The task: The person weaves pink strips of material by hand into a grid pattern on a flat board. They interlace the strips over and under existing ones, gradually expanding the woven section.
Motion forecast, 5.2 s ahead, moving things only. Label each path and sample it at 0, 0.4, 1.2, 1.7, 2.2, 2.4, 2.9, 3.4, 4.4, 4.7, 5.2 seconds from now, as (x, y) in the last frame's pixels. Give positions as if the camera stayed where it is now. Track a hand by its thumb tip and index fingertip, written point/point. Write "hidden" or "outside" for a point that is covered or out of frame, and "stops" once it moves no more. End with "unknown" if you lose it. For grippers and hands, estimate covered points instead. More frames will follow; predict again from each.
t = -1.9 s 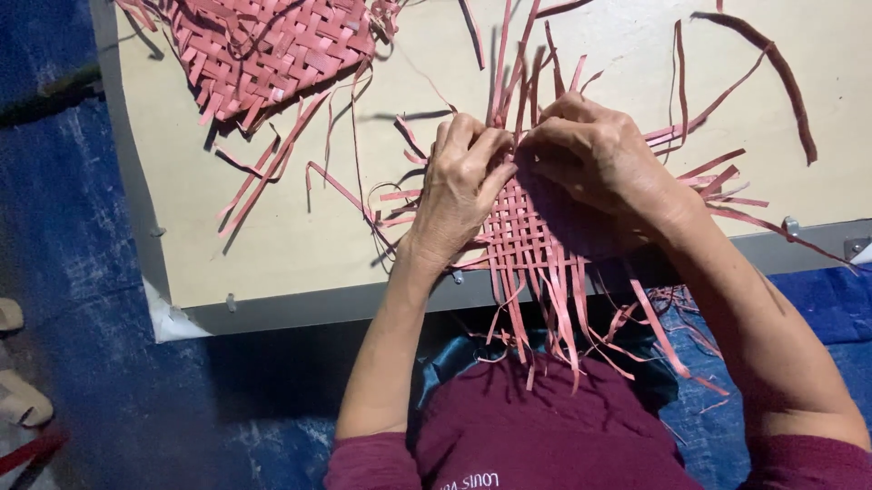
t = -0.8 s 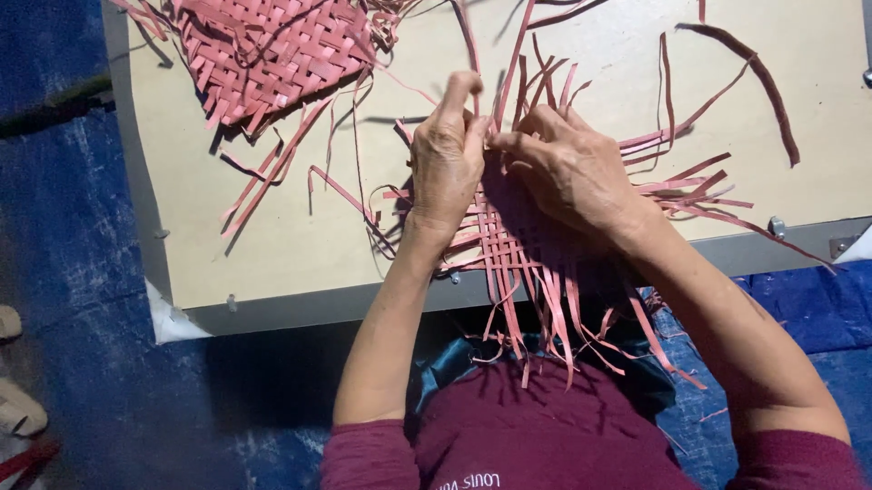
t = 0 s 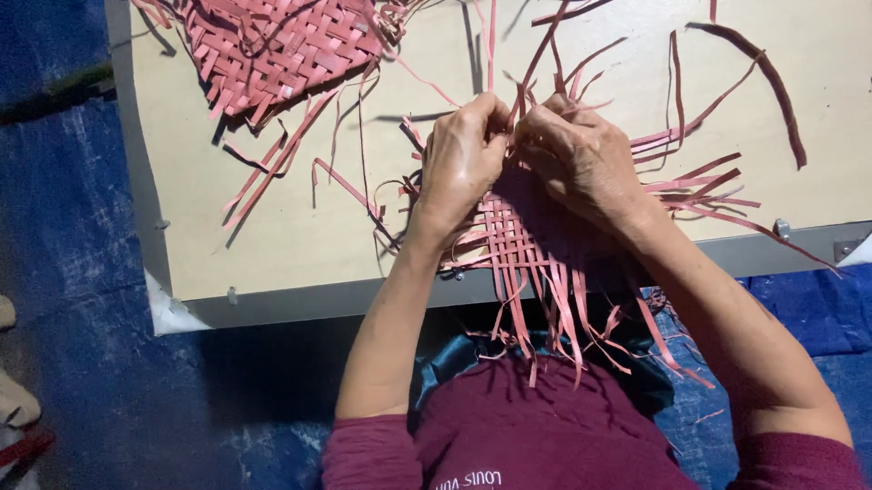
pink grid weaving with loose strip ends: (526, 214) (527, 212) (531, 209) (532, 211) (550, 202) stops
left hand: (501, 139)/(510, 133) (497, 148)/(503, 137) (519, 197)/(499, 132) (521, 198)/(505, 132) (538, 182)/(543, 139) (567, 194)/(539, 121) (577, 196)/(531, 137) (578, 193)/(532, 144) (596, 178)/(598, 122) stops
right hand: (528, 151)/(531, 140) (524, 143)/(527, 135) (532, 174)/(523, 135) (528, 174)/(516, 133) (603, 154)/(598, 123) (593, 156)/(587, 116) (584, 160)/(592, 126) (587, 152)/(592, 128) (657, 293)/(672, 234) (640, 288)/(623, 262) (617, 305)/(605, 309)

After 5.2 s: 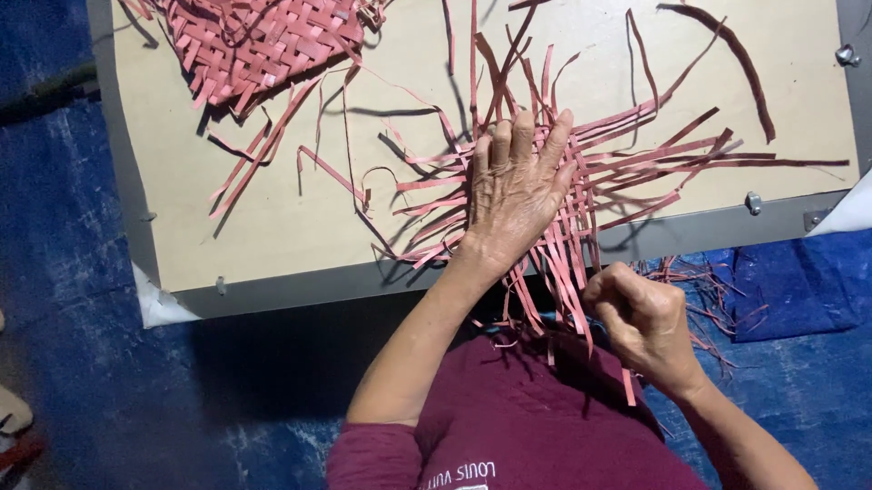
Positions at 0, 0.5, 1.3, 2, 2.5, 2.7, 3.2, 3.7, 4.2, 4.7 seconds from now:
pink grid weaving with loose strip ends: (526, 191) (527, 194) (504, 197) (500, 199) (497, 197) (499, 201) (498, 201) (496, 200) (495, 194) (492, 195)
left hand: (571, 163)/(565, 112) (570, 177)/(566, 117) (473, 172)/(467, 135) (470, 174)/(475, 163) (470, 173)/(473, 146) (468, 175)/(474, 151) (462, 172)/(457, 141) (461, 172)/(459, 153) (438, 152)/(444, 128) (458, 144)/(458, 136)
right hand: (595, 294)/(583, 299) (615, 173)/(599, 158) (538, 160)/(507, 140) (530, 164)/(506, 154) (528, 162)/(500, 141) (532, 173)/(502, 149) (534, 161)/(480, 143) (532, 166)/(501, 139) (529, 159)/(493, 135) (531, 156)/(472, 143)

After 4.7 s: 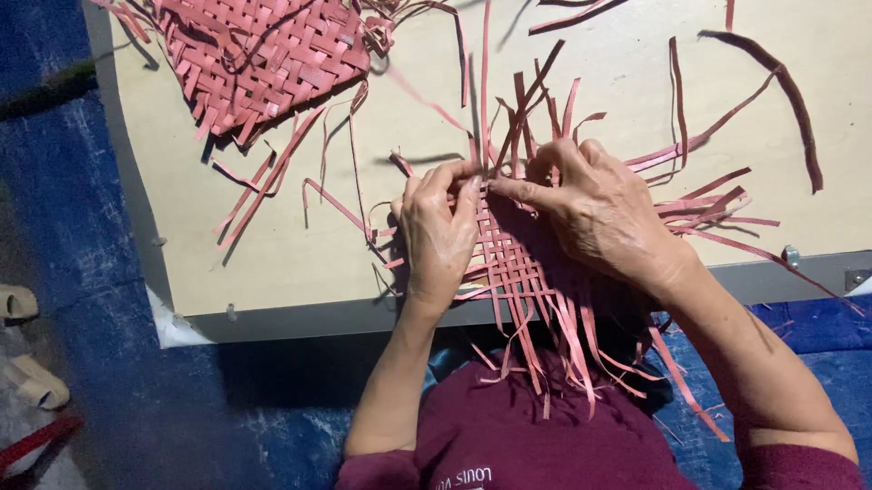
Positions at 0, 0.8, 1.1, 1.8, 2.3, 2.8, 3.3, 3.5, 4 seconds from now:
pink grid weaving with loose strip ends: (512, 235) (541, 224) (543, 221) (546, 233) (550, 237) (532, 241) stops
left hand: (477, 179)/(477, 170) (478, 181)/(478, 169) (483, 176)/(486, 171) (490, 182)/(488, 177) (500, 199)/(492, 163) (501, 207)/(485, 184) (490, 203)/(484, 185) stops
right hand: (557, 192)/(492, 179) (864, 230)/(836, 207) (796, 336)/(754, 300) (627, 319)/(629, 305) (643, 258)/(646, 251) (547, 191)/(528, 165) (546, 192)/(521, 172) (548, 191)/(507, 175) (553, 184)/(520, 161)

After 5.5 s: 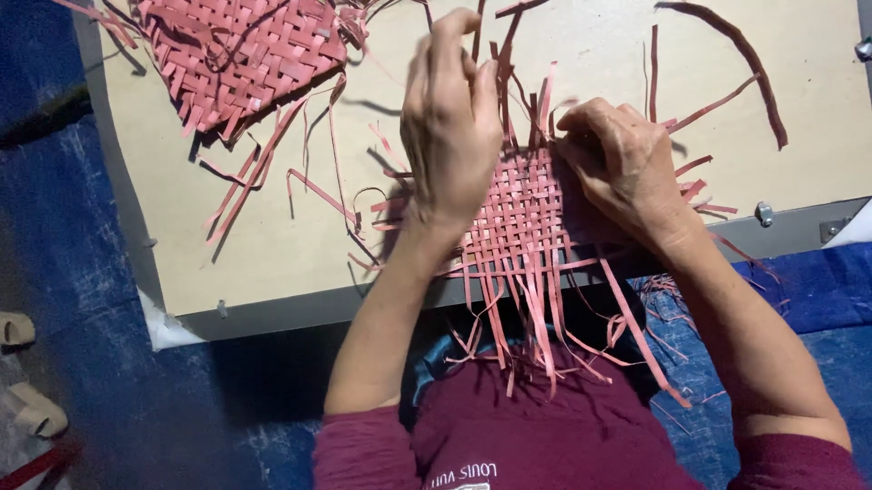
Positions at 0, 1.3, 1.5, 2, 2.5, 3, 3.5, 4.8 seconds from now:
left hand: (483, 69)/(478, 39) (508, 167)/(555, 119) (501, 166)/(555, 121) (506, 167)/(555, 132) (590, 183)/(550, 143) (560, 175)/(550, 143) (546, 181)/(547, 145) (524, 152)/(544, 118)
right hand: (563, 142)/(570, 124) (586, 292)/(577, 278) (582, 298)/(576, 281) (583, 320)/(570, 300) (573, 317)/(565, 299) (570, 333)/(553, 308) (600, 147)/(578, 137) (563, 139)/(566, 123)

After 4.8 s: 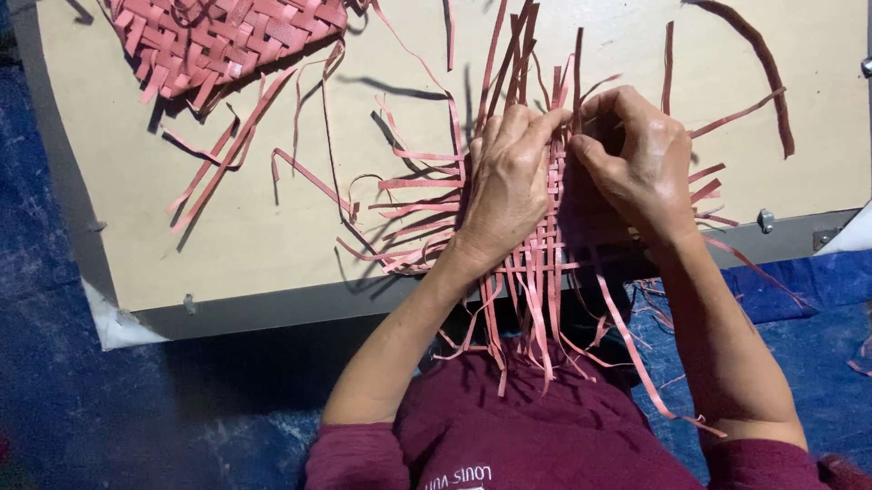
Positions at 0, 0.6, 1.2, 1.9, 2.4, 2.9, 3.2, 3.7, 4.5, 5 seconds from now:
left hand: (538, 147)/(564, 112) (587, 160)/(556, 147) (553, 146)/(547, 157) (559, 146)/(549, 151) (524, 141)/(545, 121) (558, 95)/(549, 94) (554, 133)/(554, 135) (557, 152)/(553, 125) (547, 144)/(547, 129) (525, 145)/(555, 65)
right hand: (580, 136)/(585, 119) (592, 137)/(598, 134) (602, 144)/(595, 137) (582, 145)/(572, 147) (597, 147)/(585, 144) (571, 142)/(584, 112) (575, 136)/(576, 133) (576, 129)/(575, 138) (602, 139)/(591, 134) (570, 142)/(564, 128)

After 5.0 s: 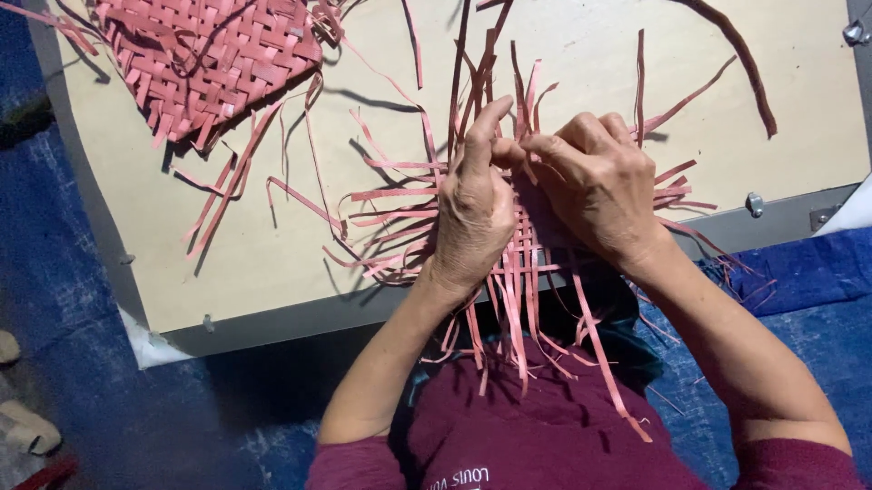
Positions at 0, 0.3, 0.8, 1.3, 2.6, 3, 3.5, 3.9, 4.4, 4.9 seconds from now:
left hand: (492, 169)/(502, 97) (500, 128)/(510, 98) (500, 130)/(502, 135) (504, 168)/(506, 157) (509, 138)/(504, 143) (497, 140)/(496, 136) (510, 163)/(511, 143) (517, 158)/(508, 139) (531, 130)/(504, 153) (530, 131)/(501, 149)
right hand: (541, 160)/(531, 148) (519, 148)/(534, 143) (524, 146)/(536, 139) (533, 147)/(529, 148) (534, 144)/(534, 122) (544, 159)/(540, 145) (538, 157)/(528, 138) (605, 177)/(614, 132) (563, 301)/(550, 285) (548, 315)/(535, 302)

